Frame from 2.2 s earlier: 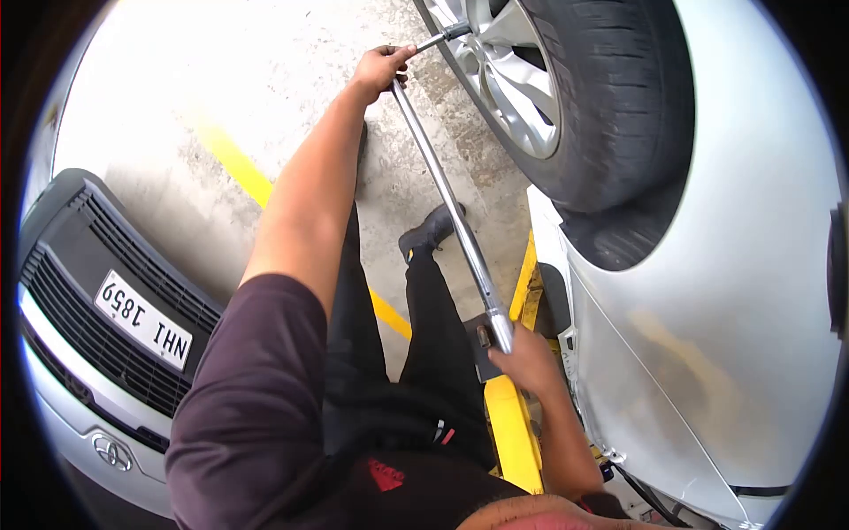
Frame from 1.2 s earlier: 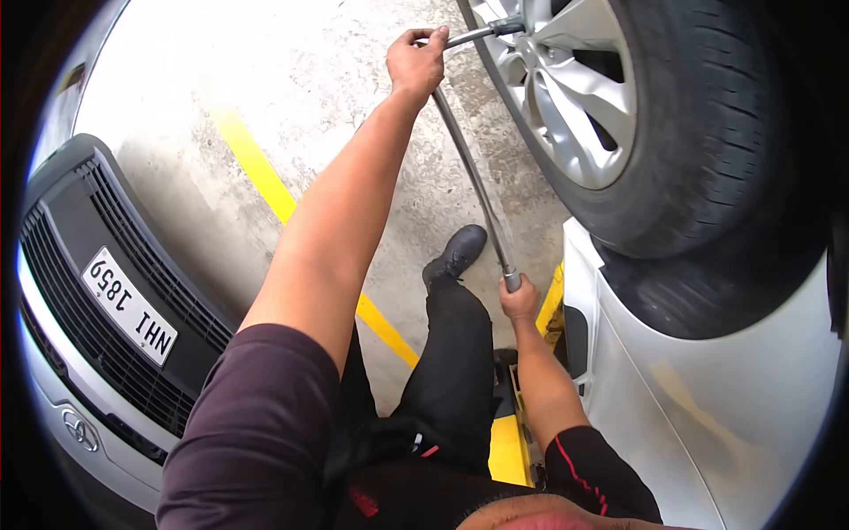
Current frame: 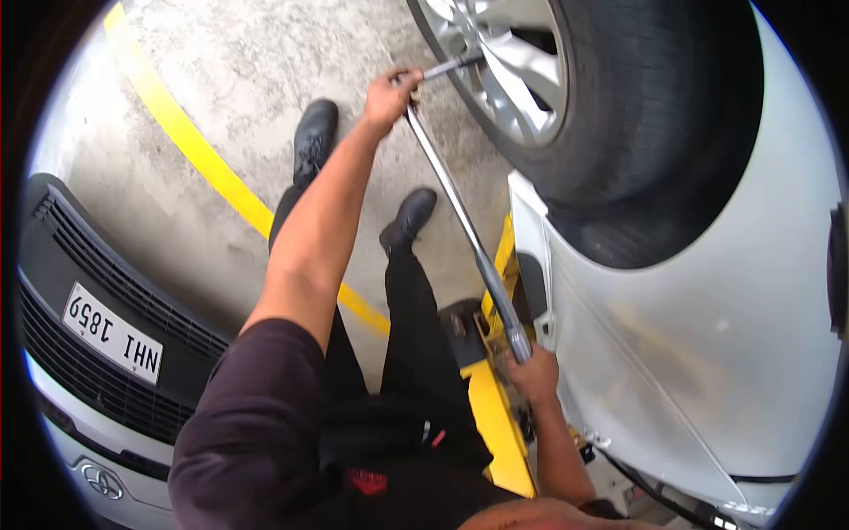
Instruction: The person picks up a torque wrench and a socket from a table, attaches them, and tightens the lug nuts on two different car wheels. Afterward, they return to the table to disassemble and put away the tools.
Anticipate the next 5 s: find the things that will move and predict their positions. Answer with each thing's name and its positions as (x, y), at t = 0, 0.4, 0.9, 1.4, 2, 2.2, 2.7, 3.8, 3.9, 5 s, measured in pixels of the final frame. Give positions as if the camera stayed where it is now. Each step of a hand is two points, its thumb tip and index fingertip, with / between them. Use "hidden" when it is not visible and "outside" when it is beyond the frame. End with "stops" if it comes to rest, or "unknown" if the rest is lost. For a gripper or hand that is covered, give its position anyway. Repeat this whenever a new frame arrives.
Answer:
chrome torque wrench: (464, 221) (467, 226) (457, 208) (430, 190) (417, 152) (420, 147) (428, 157) (434, 219) (441, 223) (435, 165)
black socket with extension bar: (454, 64) (456, 66) (457, 68) (409, 27) (421, 21) (424, 19) (427, 20) (410, 51) (424, 53) (440, 52)
left hand: (424, 71)/(419, 69) (424, 71)/(418, 73) (423, 78)/(416, 78) (371, 43)/(372, 47) (390, 34)/(386, 34) (393, 30)/(386, 29) (397, 29)/(381, 36) (378, 63)/(370, 71) (389, 63)/(383, 70) (416, 59)/(407, 60)
right hand: (510, 350)/(523, 349) (503, 323)/(516, 325) (495, 312)/(504, 309) (492, 342)/(511, 330) (454, 263)/(467, 256) (461, 269)/(473, 261) (479, 273)/(485, 273) (485, 327)/(495, 316) (490, 344)/(501, 328) (467, 246)/(477, 248)

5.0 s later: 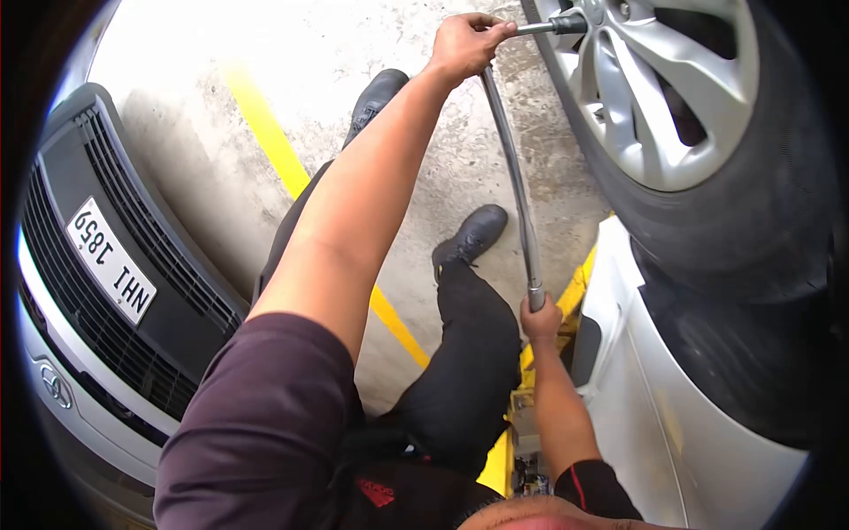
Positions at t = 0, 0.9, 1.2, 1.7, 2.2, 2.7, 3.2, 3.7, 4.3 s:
chrome torque wrench: (516, 179) (368, 460) (315, 484) (352, 490) (374, 484) (401, 485) (445, 492) (479, 496) (526, 482)
black socket with extension bar: (550, 25) (317, 311) (299, 433) (417, 483) (431, 486) (437, 487) (472, 486) (504, 490) (544, 461)
left hand: (516, 25)/(504, 29) (265, 321)/(280, 305) (293, 442)/(281, 428) (425, 490)/(419, 484) (426, 489)/(426, 484) (439, 490)/(439, 485) (472, 488)/(469, 487) (503, 491)/(501, 490) (537, 461)/(538, 460)
right hand: (527, 294)/(538, 300) (409, 507)/(421, 498) (326, 509)/(334, 500) (313, 495)/(317, 490) (328, 480)/(328, 474) (365, 483)/(366, 479) (427, 497)/(429, 494) (460, 502)/(461, 500) (520, 498)/(523, 494)

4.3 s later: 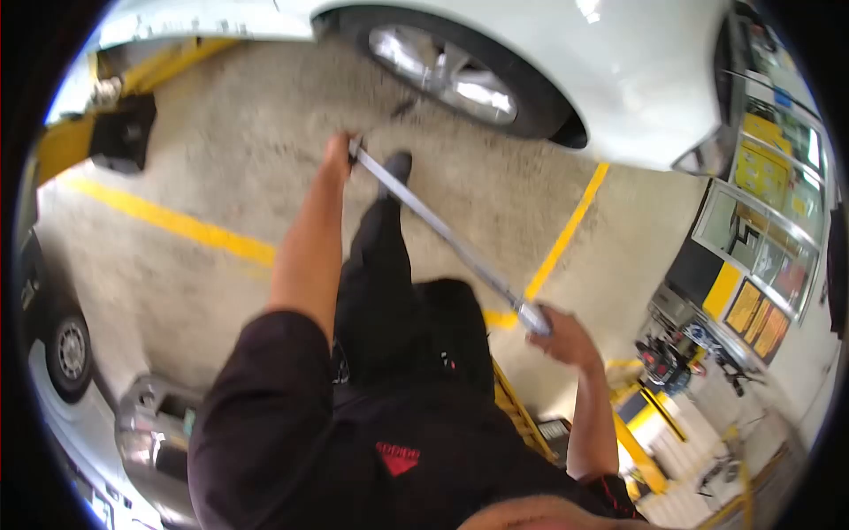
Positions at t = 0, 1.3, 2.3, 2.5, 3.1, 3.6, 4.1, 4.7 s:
chrome torque wrench: (446, 233) (496, 170) (504, 200) (512, 191) (495, 172) (500, 178) (496, 176) (467, 159)
black socket with extension bar: (394, 115) (427, 85) (430, 104) (443, 100) (442, 98) (444, 98) (448, 98) (406, 84)
left hand: (352, 129)/(360, 129) (405, 98)/(401, 106) (420, 120)/(414, 127) (432, 116)/(428, 124) (435, 110)/(420, 111) (435, 108)/(426, 116) (439, 112)/(430, 115) (398, 100)/(396, 104)
right hand: (529, 338)/(532, 314) (570, 227)/(582, 226) (576, 259)/(581, 245) (579, 255)/(585, 243) (552, 230)/(558, 222) (557, 230)/(564, 231) (553, 228)/(561, 228) (542, 224)/(553, 214)

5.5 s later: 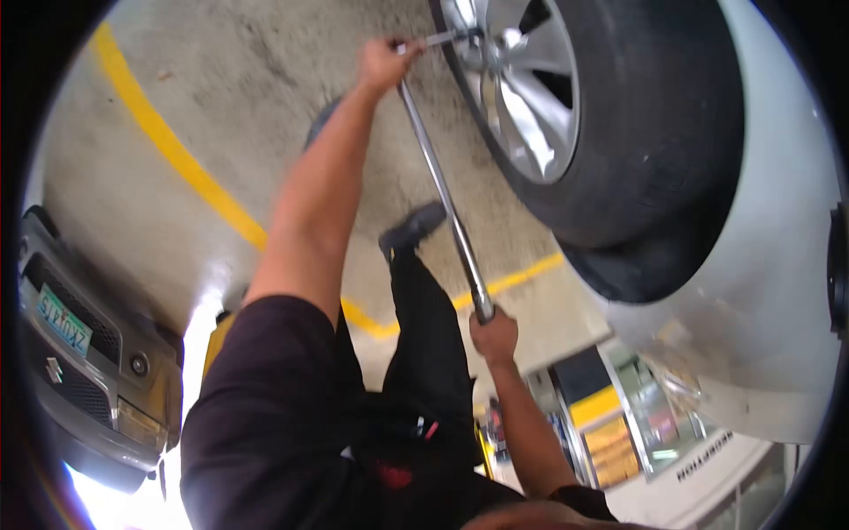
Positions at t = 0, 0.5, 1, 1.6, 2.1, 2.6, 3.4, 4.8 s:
chrome torque wrench: (446, 199) (436, 220) (444, 199) (450, 208) (436, 176) (439, 238) (457, 225) (441, 444)
black socket with extension bar: (452, 36) (435, 50) (451, 61) (455, 54) (456, 56) (442, 85) (468, 85) (370, 426)
left hand: (425, 42)/(412, 44) (406, 68)/(397, 71) (425, 69)/(416, 72) (431, 58)/(413, 62) (431, 61)/(411, 59) (414, 98)/(400, 104) (443, 94)/(431, 94) (386, 440)/(358, 414)
right hand: (475, 302)/(486, 306) (475, 339)/(492, 340) (469, 304)/(484, 303) (475, 330)/(486, 323) (457, 253)/(466, 255) (482, 361)/(499, 356) (479, 328)/(494, 327) (446, 450)/(455, 436)

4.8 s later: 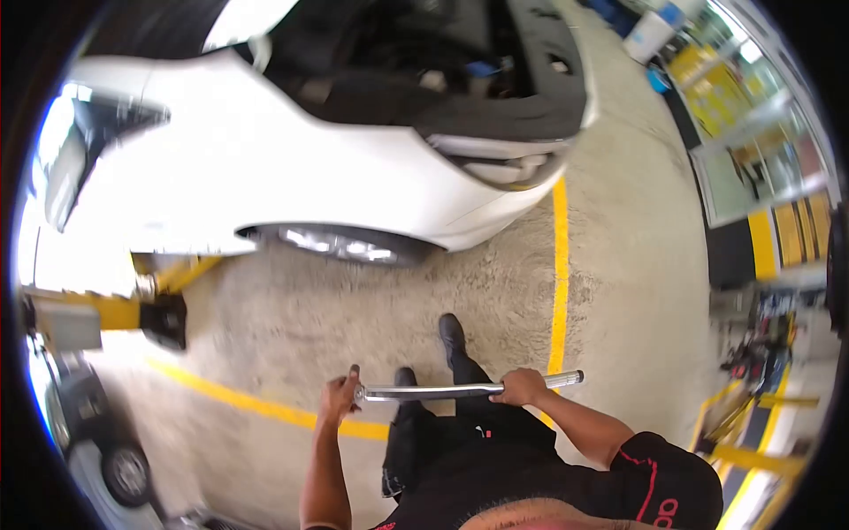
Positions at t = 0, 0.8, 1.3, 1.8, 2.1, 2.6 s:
chrome torque wrench: (464, 390) (670, 283) (691, 158) (671, 64) (642, 19) outside
black socket with extension bar: (354, 374) (683, 215) hidden hidden hidden outside
left hand: (357, 369)/(358, 380) (695, 226)/(679, 227) (691, 108)/(680, 113) (668, 31)/(661, 36) outside outside
right hand: (496, 399)/(509, 389) (653, 356)/(651, 361) (693, 220)/(697, 226) (680, 107)/(682, 112) (651, 49)/(655, 52) (599, 1)/(603, 3)

